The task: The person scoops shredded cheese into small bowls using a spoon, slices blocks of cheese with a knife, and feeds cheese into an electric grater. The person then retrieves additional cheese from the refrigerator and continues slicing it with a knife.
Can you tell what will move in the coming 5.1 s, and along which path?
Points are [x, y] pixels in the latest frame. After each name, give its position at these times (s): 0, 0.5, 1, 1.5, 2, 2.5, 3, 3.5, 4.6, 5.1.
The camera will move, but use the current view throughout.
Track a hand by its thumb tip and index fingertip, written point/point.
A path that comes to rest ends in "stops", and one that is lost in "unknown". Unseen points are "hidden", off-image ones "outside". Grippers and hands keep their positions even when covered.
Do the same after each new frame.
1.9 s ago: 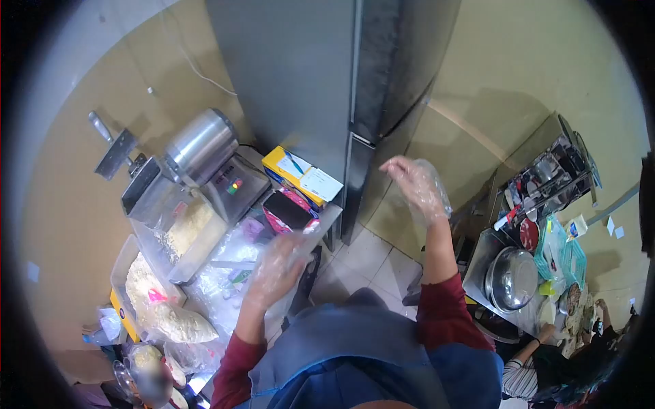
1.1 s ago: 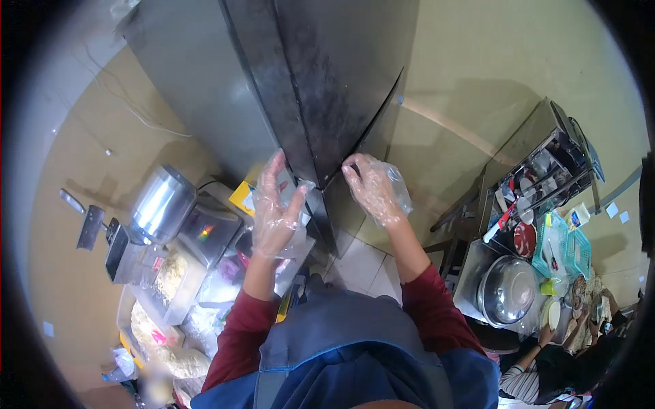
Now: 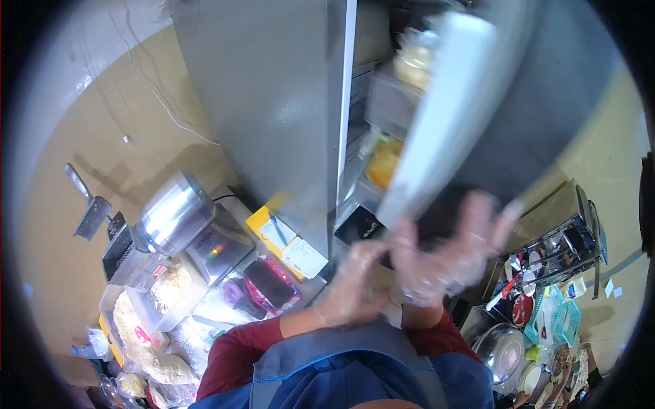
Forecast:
grey freezer door: [491, 118] [552, 160] [521, 99] stops
large plastic bag of pale cheese: [372, 31] [372, 31] [372, 31] [346, 37] [361, 39] [368, 73] [226, 277] [224, 375] [205, 371] hidden
plain cheese block in clear wrap: hidden hidden hidden hidden hidden hidden [435, 33] [370, 17] [381, 18] [381, 18]
cheese block with purple and green label: hidden hidden [300, 46] [300, 46] [300, 46] [300, 46] [300, 46] [300, 46] [321, 39] [329, 40]
left hand: [389, 288]/[388, 243] [389, 257]/[402, 228] [412, 175]/[412, 142] [377, 80]/[341, 48] [361, 66]/[312, 29] [392, 138]/[388, 127] [297, 307]/[263, 262] [288, 350]/[247, 294] [252, 371]/[213, 336] unknown
right hand: [418, 214]/[495, 196] [593, 238]/[609, 236] [431, 76]/[434, 59] [381, 30]/[380, 26] [397, 43]/[402, 22] [441, 86]/[426, 41] [431, 130]/[408, 88] [341, 16]/[347, 7] [332, 29]/[308, 16] [335, 34]/[315, 10]

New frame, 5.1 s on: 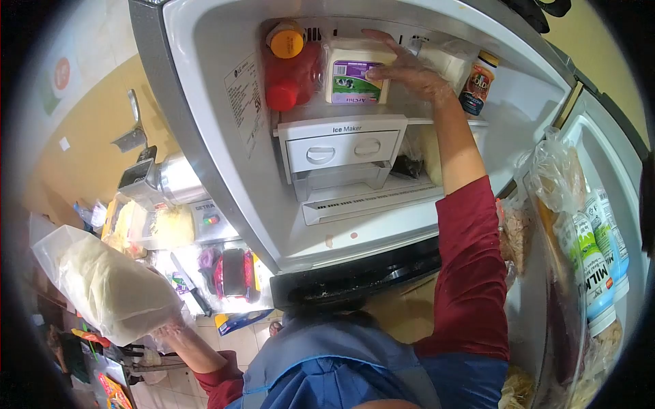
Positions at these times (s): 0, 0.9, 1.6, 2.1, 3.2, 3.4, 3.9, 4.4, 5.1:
large plastic bag of pale cheese: hidden hidden hidden hidden hidden hidden [407, 157] [437, 112] [417, 85]
plain cheese block in clear wrap: [445, 64] [443, 58] [441, 60] [436, 61] [420, 72] [427, 81] [495, 126] [450, 178] [432, 175]
right hand: [368, 68]/[366, 34] [424, 35]/[429, 25] [436, 47]/[461, 40] [431, 61]/[434, 54] [400, 60]/[448, 34] [412, 80]/[461, 47] [476, 148]/[487, 130] [487, 166]/[486, 151] [465, 188]/[450, 169]

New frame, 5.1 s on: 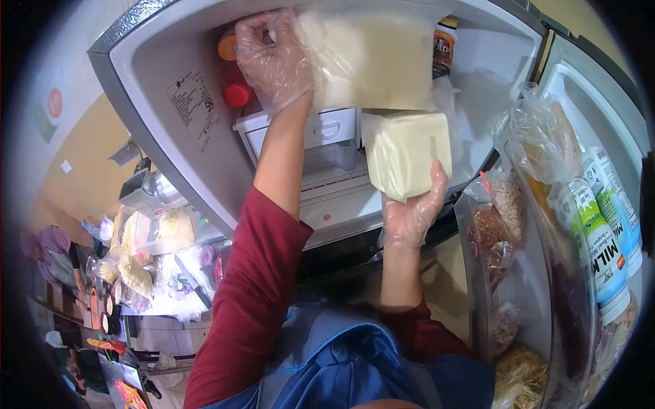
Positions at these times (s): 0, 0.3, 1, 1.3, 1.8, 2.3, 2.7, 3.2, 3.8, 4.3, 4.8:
grey freezer door: [573, 235] [573, 235] [573, 235] [573, 235] [573, 235] [534, 327] [504, 317] [341, 225] [144, 268] stops
large plastic bag of pale cheese: [368, 59] [369, 54] [345, 61] [345, 61] [345, 61] hidden hidden hidden hidden hidden hidden
plain cheese block in clear wrap: [407, 153] [416, 134] [403, 158] [343, 266] [196, 324] [168, 291] [160, 284] [159, 284] [166, 287] [164, 283] [170, 285]
black-handled knife: [193, 280] [193, 280] [193, 280] [193, 280] [193, 280] [193, 280] [193, 280] [193, 280] [193, 280] [189, 275] [171, 290]
left hand: [288, 14]/[277, 22] [311, 15]/[297, 16] [376, 184]/[346, 104] [309, 314]/[309, 237] [186, 328]/[195, 318] [167, 295]/[163, 292] [165, 294]/[149, 288] [162, 288]/[155, 280] [157, 290]/[161, 282] [159, 292]/[164, 295] [168, 301]/[172, 305]
right hand: [441, 163]/[426, 145] [442, 149]/[436, 131] [446, 178]/[432, 149] [360, 313]/[367, 226] [154, 401]/outside [189, 375]/outside [219, 351]/outside [180, 236]/[193, 223] [193, 298]/[191, 281] [205, 300]/[202, 282] [178, 319]/[187, 320]

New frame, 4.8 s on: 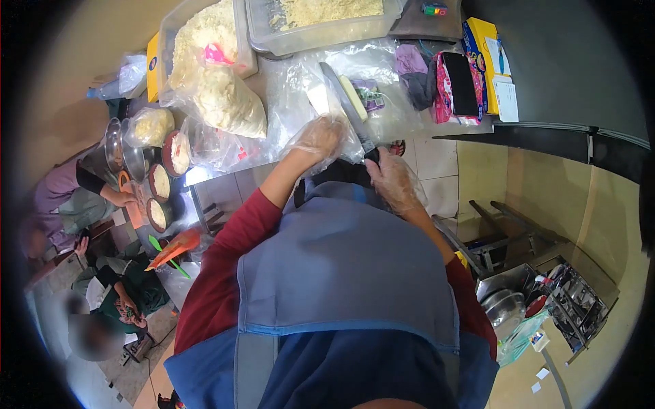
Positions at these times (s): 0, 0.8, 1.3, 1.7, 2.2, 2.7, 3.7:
plain cheese block in clear wrap: [338, 102] [333, 101] [333, 103] [344, 140] [330, 123] [326, 129] [340, 119]
black-handled knife: [351, 112] [357, 136] [349, 123] [350, 102] [339, 108] [325, 110] [378, 97]
left hand: [337, 132]/[338, 138] [350, 114]/[345, 116] [349, 115]/[347, 117] [316, 95]/[322, 102] [311, 98]/[318, 79] [317, 98]/[315, 97] [317, 99]/[320, 108]
right hand: [367, 163]/[376, 160] [356, 167]/[365, 164] [358, 154]/[366, 153] [371, 155]/[385, 150] [356, 151]/[370, 147] [346, 153]/[361, 149] [395, 141]/[404, 124]

